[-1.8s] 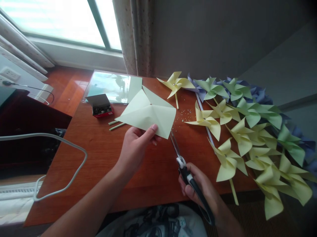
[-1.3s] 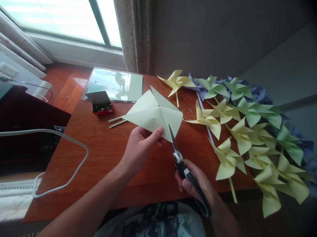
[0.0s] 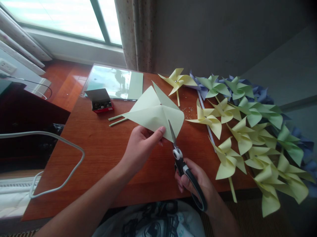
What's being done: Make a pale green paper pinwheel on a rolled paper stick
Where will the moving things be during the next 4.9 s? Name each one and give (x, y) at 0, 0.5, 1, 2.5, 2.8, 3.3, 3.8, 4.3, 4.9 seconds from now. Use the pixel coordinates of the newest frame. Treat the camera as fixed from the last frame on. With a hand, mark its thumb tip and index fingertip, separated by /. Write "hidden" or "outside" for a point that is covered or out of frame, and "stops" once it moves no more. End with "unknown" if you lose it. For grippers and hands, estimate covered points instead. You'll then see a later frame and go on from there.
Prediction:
pale green paper square with diagonal slits: (159, 109) (159, 110) (158, 109) (161, 116) stops
left hand: (168, 128)/(165, 135) (168, 128)/(165, 135) (168, 128)/(165, 134) (170, 131)/(168, 135) (172, 132)/(169, 135) (171, 132)/(168, 135) (172, 132)/(169, 133) (172, 133)/(170, 133) (174, 133)/(171, 134)
right hand: (181, 178)/(179, 174) (180, 178)/(178, 175) (180, 178)/(179, 175) (180, 176)/(179, 175) (179, 174)/(178, 173) (177, 172)/(177, 173) (178, 172)/(178, 174) (177, 173)/(178, 174) (176, 174)/(177, 174)

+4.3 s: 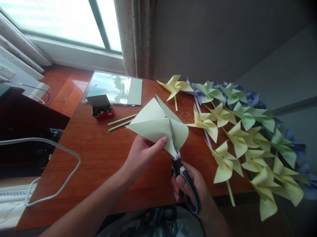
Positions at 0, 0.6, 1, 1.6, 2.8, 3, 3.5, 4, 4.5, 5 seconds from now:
pale green paper square with diagonal slits: (162, 122) (161, 120) (151, 118) (173, 142) (156, 116) (154, 116) (156, 115) (154, 114) (157, 114) (161, 115)
black and white scissors: (177, 160) (177, 159) (173, 169) (212, 139) (190, 154) (192, 156) (186, 155) (184, 159) (177, 164) (176, 163)
left hand: (171, 137)/(169, 138) (172, 138)/(169, 139) (158, 130)/(157, 133) (165, 148)/(169, 144) (164, 132)/(163, 132) (163, 131)/(162, 132) (165, 133)/(161, 142) (163, 131)/(160, 139) (166, 134)/(163, 141) (169, 137)/(165, 143)
right hand: (176, 176)/(176, 178) (174, 178)/(176, 178) (172, 201)/(177, 184) (200, 153)/(198, 150) (180, 167)/(185, 164) (185, 171)/(187, 167) (178, 173)/(184, 168) (182, 178)/(183, 173) (179, 183)/(177, 176) (179, 182)/(176, 177)

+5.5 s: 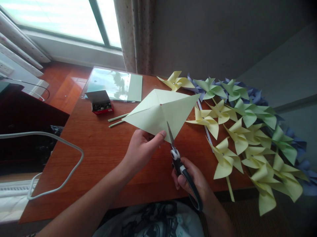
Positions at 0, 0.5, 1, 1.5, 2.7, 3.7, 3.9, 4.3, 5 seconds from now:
pale green paper square with diagonal slits: (160, 111) (160, 110) (159, 111) (158, 115) (161, 118) stops
left hand: (168, 133)/(165, 139) (167, 132)/(165, 139) (166, 132)/(164, 139) (161, 127)/(161, 133) (168, 131)/(166, 134) (164, 129)/(165, 128) (161, 127)/(162, 121) (161, 127)/(162, 117) (163, 128)/(162, 116)
right hand: (178, 176)/(175, 171) (176, 174)/(176, 174) (175, 175)/(177, 174) (173, 175)/(178, 175) (175, 172)/(172, 172) (173, 175)/(176, 174) (172, 178)/(175, 174) (172, 177)/(173, 174) (172, 174)/(172, 172)

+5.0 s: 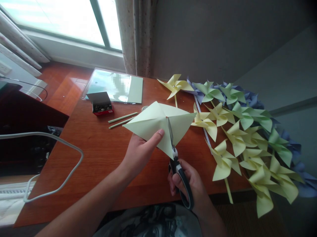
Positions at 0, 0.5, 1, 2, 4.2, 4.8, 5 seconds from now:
pale green paper square with diagonal slits: (163, 122) (163, 121) (160, 118) (149, 114) (160, 119) (166, 124) (171, 127)
black and white scissors: (175, 158) (174, 158) (171, 161) (191, 146) (185, 136) stops
left hand: (163, 130)/(163, 118) (164, 130)/(163, 120) (158, 126)/(158, 118) (150, 119)/(145, 106) (160, 125)/(159, 119) (165, 129)/(163, 123) (170, 136)/(170, 128)
right hand: (172, 175)/(172, 174) (172, 176)/(172, 174) (169, 185)/(171, 179) (190, 161)/(190, 156) unknown

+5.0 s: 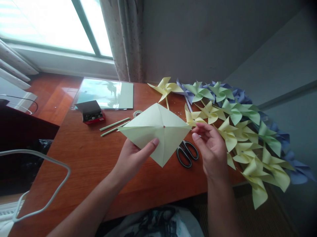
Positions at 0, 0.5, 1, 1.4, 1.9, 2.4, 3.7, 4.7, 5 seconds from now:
pale green paper square with diagonal slits: (160, 130) (169, 139) (162, 145) (158, 154) (155, 158) (155, 157) (155, 166) stops
left hand: (159, 139)/(160, 131) (165, 144)/(166, 138) (142, 127)/(139, 118) (155, 136)/(158, 134) (155, 137)/(154, 139) (156, 139)/(157, 140) (164, 142)/(165, 143) stops
right hand: (197, 132)/(198, 127) (189, 130)/(190, 124) (185, 138)/(183, 135) (171, 143)/(169, 143) (171, 147)/(169, 145) (170, 145)/(168, 144) (168, 141)/(162, 144) (166, 141)/(164, 142) (166, 141)/(164, 141)

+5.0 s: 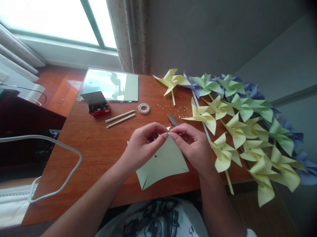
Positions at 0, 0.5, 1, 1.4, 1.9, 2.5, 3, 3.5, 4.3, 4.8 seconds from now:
right hand: (172, 134)/(170, 134) (172, 134)/(170, 135) (171, 135)/(170, 136) (171, 135)/(170, 136) (171, 135)/(169, 137) (172, 135)/(170, 137) (172, 135)/(171, 138) (172, 135)/(171, 137) (172, 135)/(167, 135) (171, 137)/(163, 136)

